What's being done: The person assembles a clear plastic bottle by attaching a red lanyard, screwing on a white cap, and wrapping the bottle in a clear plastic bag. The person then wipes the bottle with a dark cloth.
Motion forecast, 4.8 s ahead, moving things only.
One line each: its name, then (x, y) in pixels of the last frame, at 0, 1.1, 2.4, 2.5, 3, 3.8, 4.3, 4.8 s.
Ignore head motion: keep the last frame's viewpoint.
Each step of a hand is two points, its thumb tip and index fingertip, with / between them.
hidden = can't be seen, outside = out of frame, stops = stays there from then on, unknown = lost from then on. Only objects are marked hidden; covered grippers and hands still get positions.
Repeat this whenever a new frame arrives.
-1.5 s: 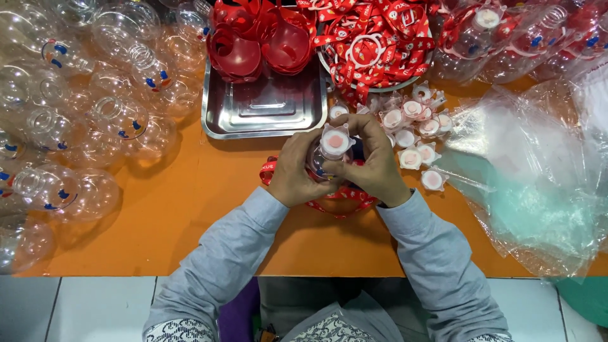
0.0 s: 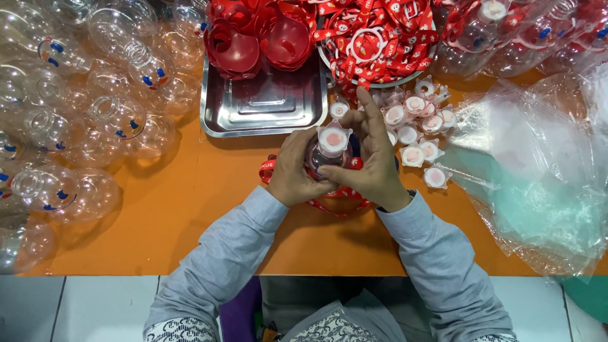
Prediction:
red printed lanyard: (328, 195) (344, 192) (345, 193) (344, 192) (331, 200) stops
white bottle cap: (333, 140) (391, 110) hidden hidden hidden hidden hidden hidden
white bottle cap: hidden hidden (356, 103) (356, 99) (323, 146) stops
right hand: (319, 170)/(362, 90) (381, 122)/(396, 87) (364, 112)/(362, 109) (368, 108)/(366, 104) (326, 163)/(328, 150) (316, 163)/(334, 104) (318, 164)/(345, 95) (314, 162)/(340, 101)

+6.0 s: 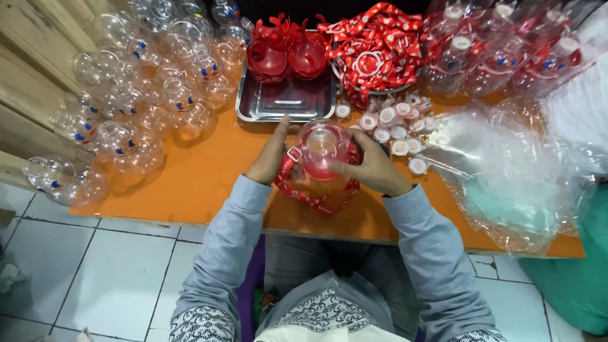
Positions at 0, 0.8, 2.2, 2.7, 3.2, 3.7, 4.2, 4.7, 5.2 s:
clear plastic bottle with red sleeve: (322, 150) (323, 129) (334, 120) stops
red printed lanyard: (309, 195) (323, 191) (321, 168) stops
clear plastic bag: hidden hidden (518, 154) (517, 162) outside (439, 180) (416, 182) (409, 182) (389, 161)
left hand: (285, 115)/(305, 129) (300, 109)/(311, 135) (455, 200)/(458, 187) (485, 209)/(485, 185) (489, 188)/(491, 167) (385, 187)/(392, 193) (353, 177)/(363, 181) (355, 188)/(359, 182) (359, 160)/(360, 141)
right hand: (324, 165)/(333, 135) (349, 106)/(340, 134) (487, 185)/(524, 184) (523, 168)/(531, 164) (586, 180)/(563, 180) (497, 232)/(463, 186) (462, 205)/(466, 199) (473, 195)/(466, 194) (409, 173)/(407, 164)

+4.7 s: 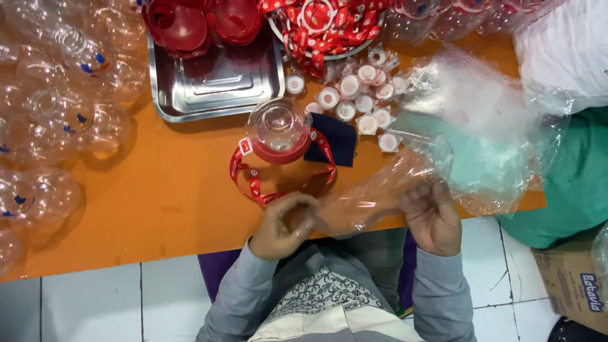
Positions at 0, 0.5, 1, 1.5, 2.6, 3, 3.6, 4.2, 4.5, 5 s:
clear plastic bag: (375, 193) (350, 192) (340, 196) (331, 207) (351, 179) (374, 178) (390, 186) (404, 207) (409, 243) (355, 208)
left hand: (315, 218)/(319, 205) (314, 204)/(312, 175) (285, 186)/(299, 179) (315, 199)/(303, 182) (316, 204)/(309, 171) (275, 186)/(279, 177) (322, 212)/(309, 194) (347, 237)/(344, 233) (309, 198)/(319, 209) (251, 157)/(276, 174)
right hand: (441, 185)/(435, 188) (374, 193)/(372, 183) (395, 171)/(378, 160) (425, 149)/(415, 142) (403, 120)/(402, 121) (476, 104)/(458, 112) (462, 174)/(459, 166) (468, 227)/(478, 187) (447, 143)/(438, 131) (328, 143)/(314, 138)

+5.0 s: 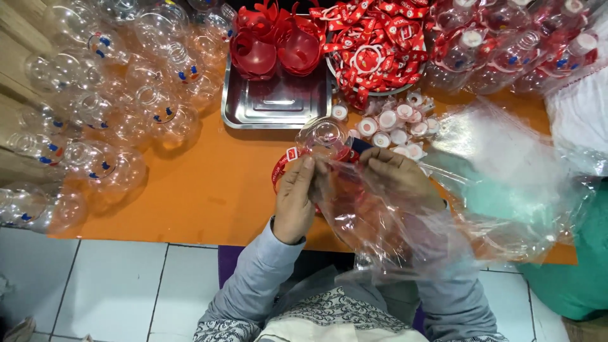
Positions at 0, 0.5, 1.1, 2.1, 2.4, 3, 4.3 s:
clear plastic bag: (389, 219) (356, 132) (318, 82) (303, 79) (296, 83) (288, 101) (329, 115)
left hand: (307, 159)/(325, 177) (295, 137)/(302, 139) (293, 128)/(297, 133) (294, 135)/(297, 134) (290, 138)/(294, 136) (328, 174)/(304, 129) (334, 178)/(316, 142)
right hand: (370, 161)/(358, 156) (343, 123)/(342, 107) (334, 112)/(336, 102) (316, 163)/(335, 112) (316, 171)/(334, 113) (322, 175)/(338, 116) (325, 177)/(338, 121)

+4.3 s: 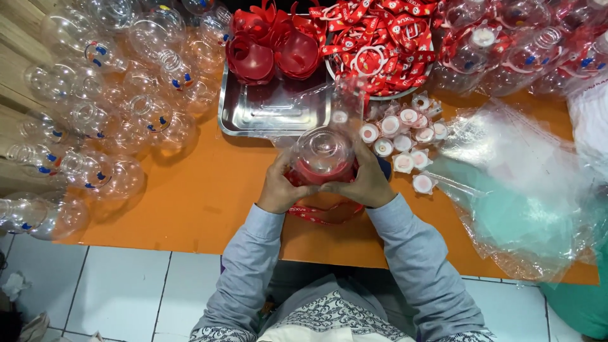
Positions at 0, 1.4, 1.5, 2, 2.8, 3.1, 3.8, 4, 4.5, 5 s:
red printed lanyard: (321, 209) (312, 205) (312, 205) (305, 203) (305, 202) (306, 202) (310, 200) stops
clear plastic bag: (321, 123) (333, 144) (331, 140) (331, 142) (329, 143) (331, 144) (322, 150) stops
left hand: (328, 188)/(310, 151) (314, 185)/(299, 141) (309, 182)/(299, 142) (295, 158)/(297, 146) (289, 153)/(300, 167) (295, 157)/(296, 156) (300, 157)/(294, 149) (290, 155)/(288, 144) (328, 189)/(310, 118) (329, 189)/(317, 137)
right hand: (315, 190)/(330, 130) (335, 192)/(360, 119) (328, 186)/(355, 114) (325, 182)/(335, 133) (323, 184)/(344, 121) (322, 185)/(341, 124) (318, 174)/(342, 138) (321, 181)/(337, 141) (320, 177)/(334, 146) (318, 177)/(334, 148)

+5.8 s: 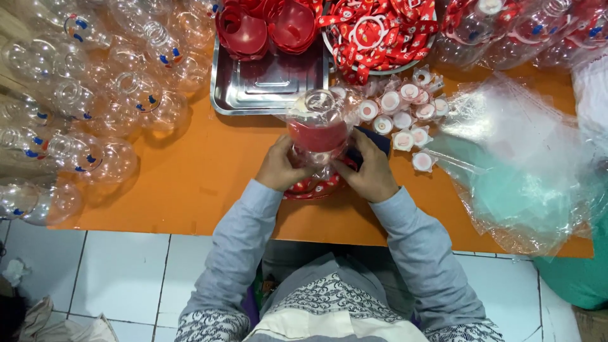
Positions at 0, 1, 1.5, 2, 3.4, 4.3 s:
clear plastic bottle with red sleeve: (317, 131) (318, 169) (314, 165) (314, 159) (312, 137) (316, 149)
red printed lanyard: (312, 185) (301, 182) (293, 174) (290, 158) (291, 133) (295, 152)
clear plastic bag: (319, 133) (317, 160) (312, 156) (310, 150) (307, 128) (309, 139)
left hand: (321, 172)/(310, 144) (297, 147)/(304, 144) (275, 144)/(275, 152) (264, 115)/(266, 124) (263, 108)/(262, 107) (269, 119)/(268, 113)
right hand: (324, 161)/(338, 127) (326, 144)/(334, 140) (323, 134)/(339, 124) (334, 126)/(327, 112) (349, 110)/(342, 103) (342, 128)/(338, 112)

